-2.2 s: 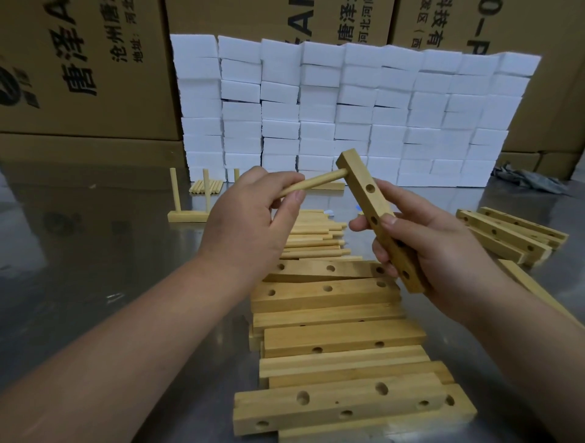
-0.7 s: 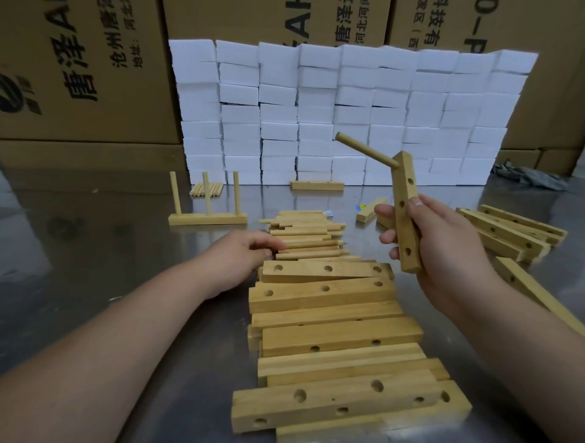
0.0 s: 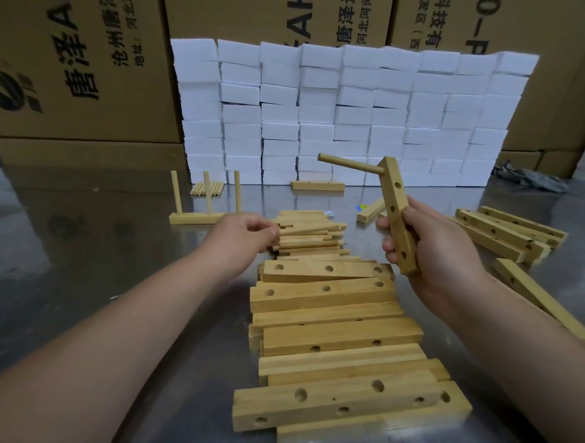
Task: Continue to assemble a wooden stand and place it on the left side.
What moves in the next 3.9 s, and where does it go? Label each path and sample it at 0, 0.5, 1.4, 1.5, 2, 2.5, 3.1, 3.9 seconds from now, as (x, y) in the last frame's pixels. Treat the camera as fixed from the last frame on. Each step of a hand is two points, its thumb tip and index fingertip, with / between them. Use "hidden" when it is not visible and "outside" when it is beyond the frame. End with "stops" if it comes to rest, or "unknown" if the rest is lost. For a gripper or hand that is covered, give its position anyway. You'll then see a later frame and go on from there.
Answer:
wooden block with holes: (399, 216) (388, 210) (386, 207) (383, 207) (384, 207) (386, 206) (376, 191) (390, 200)
wooden dowel: (351, 164) (337, 157) (333, 154) (327, 158) (327, 155) (324, 161) (318, 144) (354, 154)
wooden dowel: (305, 229) (353, 206) (339, 207) (337, 208) (341, 207) (342, 212) (328, 191) (347, 186)
left hand: (278, 223)/(284, 229) (315, 204)/(321, 203) (313, 202)/(328, 195) (314, 203)/(327, 194) (319, 205)/(333, 208) (315, 202)/(324, 234) (272, 176)/(296, 185) (290, 251)/(288, 254)
right hand: (401, 209)/(382, 194) (393, 205)/(373, 184) (392, 202)/(380, 167) (390, 203)/(377, 167) (388, 204)/(378, 164) (390, 204)/(385, 164) (385, 205)/(361, 216) (387, 213)/(375, 212)

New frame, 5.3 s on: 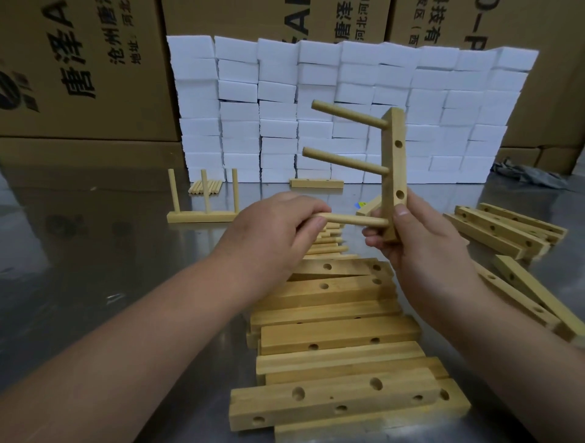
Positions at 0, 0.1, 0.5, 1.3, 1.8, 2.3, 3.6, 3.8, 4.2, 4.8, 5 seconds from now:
wooden block with holes: (394, 174) (393, 175) (391, 173) (394, 167) (354, 211) (346, 216) (200, 223) (200, 220) (200, 215) (194, 216) (194, 216)
wooden dowel: (349, 114) (349, 116) (341, 116) (339, 117) (291, 154) (285, 158) (168, 200) (168, 198) (172, 194) stops
wooden dowel: (346, 161) (345, 163) (340, 165) (343, 165) (355, 168) (343, 160) (202, 198) (201, 195) (203, 193) (204, 188) (204, 188)
wooden dowel: (348, 219) (349, 219) (347, 223) (351, 220) (439, 182) (417, 164) (232, 195) (231, 193) (230, 191) (230, 186) (230, 186)
left hand: (326, 211)/(337, 202) (330, 210)/(341, 198) (339, 214)/(347, 213) (348, 204)/(345, 235) (293, 199)/(285, 159) (294, 206)/(289, 169) (175, 223)/(169, 221) (175, 219)/(169, 219) (178, 215)/(171, 216) (174, 207)/(163, 206) (229, 216)/(235, 228)
right hand: (394, 202)/(364, 208) (392, 202)/(366, 200) (388, 204)/(363, 196) (397, 197)/(387, 171) (393, 218)/(384, 227) (397, 195)/(391, 226) (399, 208)/(381, 216) (398, 211)/(381, 216) (392, 216)/(376, 219) (394, 216)/(382, 219) (391, 220)/(381, 228)

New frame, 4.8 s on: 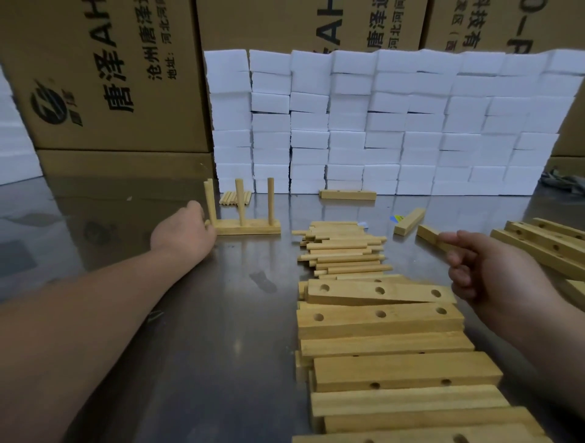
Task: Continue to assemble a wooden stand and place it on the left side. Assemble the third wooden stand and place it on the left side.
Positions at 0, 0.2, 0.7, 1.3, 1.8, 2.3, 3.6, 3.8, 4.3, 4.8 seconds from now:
wooden block with holes: (376, 292) (376, 292) (376, 292) (376, 292) (375, 294) (374, 299) (428, 231) (427, 236) (424, 238) (423, 241)
wooden dowel: hidden hidden hidden (340, 257) (339, 258) (339, 257) (357, 209) (349, 212) (345, 214) (342, 211)
left hand: (209, 219)/(198, 218) (265, 230)/(272, 242) (306, 253)/(314, 244) (303, 252)/(315, 247) (301, 253)/(310, 245) (302, 254)/(309, 245) (323, 221)/(327, 217) (324, 220)/(325, 216) (324, 220)/(333, 230) (324, 220)/(332, 234)
right hand: (448, 234)/(435, 238) (444, 238)/(433, 246) (451, 273)/(458, 279) (427, 237)/(410, 226) (395, 293)/(383, 291) (386, 291)/(379, 281) (434, 235)/(413, 198) (429, 239)/(413, 204) (429, 243)/(408, 209) (427, 245)/(411, 210)

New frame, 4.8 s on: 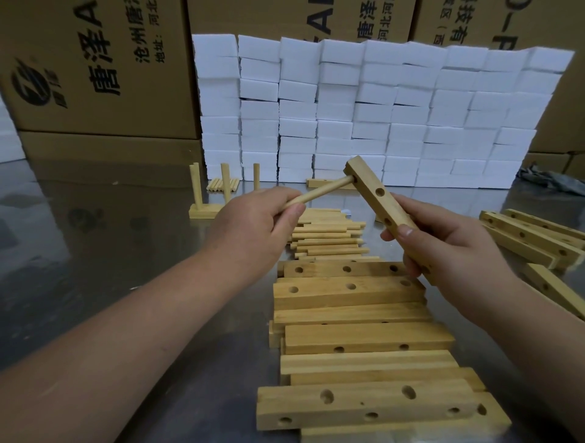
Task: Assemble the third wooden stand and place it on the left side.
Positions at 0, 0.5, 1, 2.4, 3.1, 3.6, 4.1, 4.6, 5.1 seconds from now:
wooden block with holes: (391, 220) (393, 219) (390, 221) (398, 194) (408, 208) (404, 210) (414, 206) (400, 201) (396, 199)
wooden dowel: (318, 192) (320, 193) (317, 192) (331, 172) (356, 158) (347, 173) (359, 161) (339, 148) (332, 151)
wooden dowel: hidden hidden hidden hidden (329, 242) (329, 236) (329, 211) (351, 199) (348, 203)
left hand: (300, 200)/(308, 214) (303, 201)/(312, 200) (302, 196)/(312, 196) (271, 179)/(297, 192) (298, 228)/(310, 250) (302, 231)/(313, 252) (312, 205)/(304, 204) (331, 200)/(341, 193) (329, 202)/(345, 192)
right hand: (395, 224)/(380, 190) (397, 222)/(377, 188) (393, 226)/(375, 190) (399, 220)/(409, 168) (412, 213)/(400, 194) (407, 218)/(399, 196) (418, 221)/(400, 190) (402, 212)/(375, 199) (399, 215)/(386, 170)

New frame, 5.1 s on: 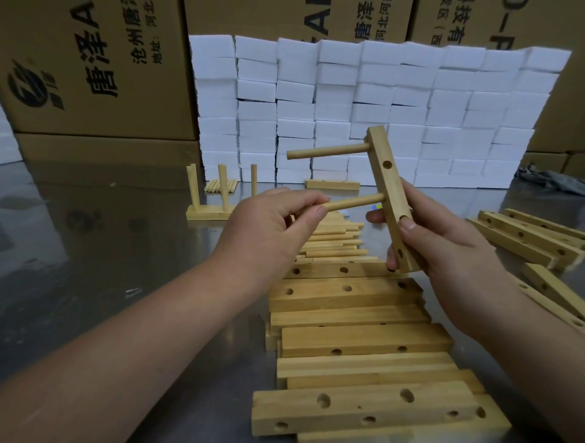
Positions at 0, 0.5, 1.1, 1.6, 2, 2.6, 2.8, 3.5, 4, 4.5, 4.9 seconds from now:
wooden block with holes: (394, 199) (391, 197) (386, 200) (418, 194) (409, 202) (417, 206) (416, 208) (428, 201) (431, 199) (422, 189) (424, 191)
wooden dowel: (328, 151) (320, 151) (314, 154) (385, 133) (371, 145) (388, 145) (367, 155) (382, 148) (385, 145) (366, 130) (370, 128)
wooden dowel: (345, 204) (338, 203) (336, 210) (374, 175) (363, 185) (380, 178) (372, 186) (382, 182) (384, 180) (369, 179) (370, 178)
wooden dowel: hidden hidden hidden (325, 244) (319, 249) (323, 195) (371, 221) (381, 236) (386, 241) (377, 236) (376, 237)
left hand: (325, 203)/(342, 192) (319, 199)/(330, 198) (318, 199)/(324, 232) (284, 225)/(308, 242) (287, 243)/(294, 236) (294, 196)/(317, 190) (337, 215)/(364, 219) (352, 234)/(377, 237) (360, 240)/(383, 237) (360, 220)/(375, 225) (360, 226)/(375, 244)
right hand: (397, 215)/(383, 170) (392, 223)/(382, 171) (393, 235)/(383, 172) (409, 206)/(413, 169) (399, 209)/(408, 175) (414, 212)/(413, 186) (425, 208)/(411, 188) (437, 204)/(416, 185) (437, 202)/(420, 181) (430, 200)/(412, 171) (427, 203)/(398, 186)

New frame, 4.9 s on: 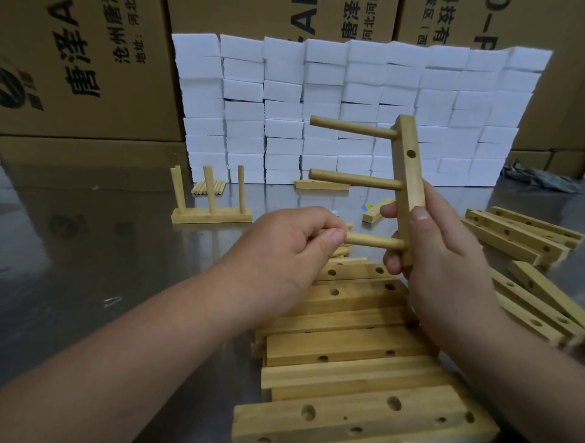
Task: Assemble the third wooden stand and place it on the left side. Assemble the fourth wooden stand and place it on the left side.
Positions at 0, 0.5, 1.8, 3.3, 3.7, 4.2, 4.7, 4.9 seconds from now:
wooden block with holes: (409, 191) (409, 188) (360, 211) (214, 225) (214, 224) (212, 223) stops
wooden dowel: (354, 128) (350, 131) (285, 161) (174, 201) (174, 198) (171, 196) stops
wooden dowel: (356, 179) (354, 182) (363, 164) (212, 196) stops
wooden dowel: (361, 239) (362, 241) (450, 163) (244, 193) stops
left hand: (345, 228)/(360, 247) (349, 229)/(357, 254) (296, 207)/(301, 172) (178, 223)/(173, 224) (177, 221)/(171, 223) (176, 219)/(170, 219) (170, 207)/(168, 215) (234, 220)/(243, 230)
right hand: (413, 204)/(383, 187) (410, 195)/(386, 187) (418, 191)/(415, 216) (409, 214)/(390, 222) (402, 216)/(385, 223) (403, 217)/(387, 222) (403, 218)/(389, 221) (403, 220)/(392, 224)

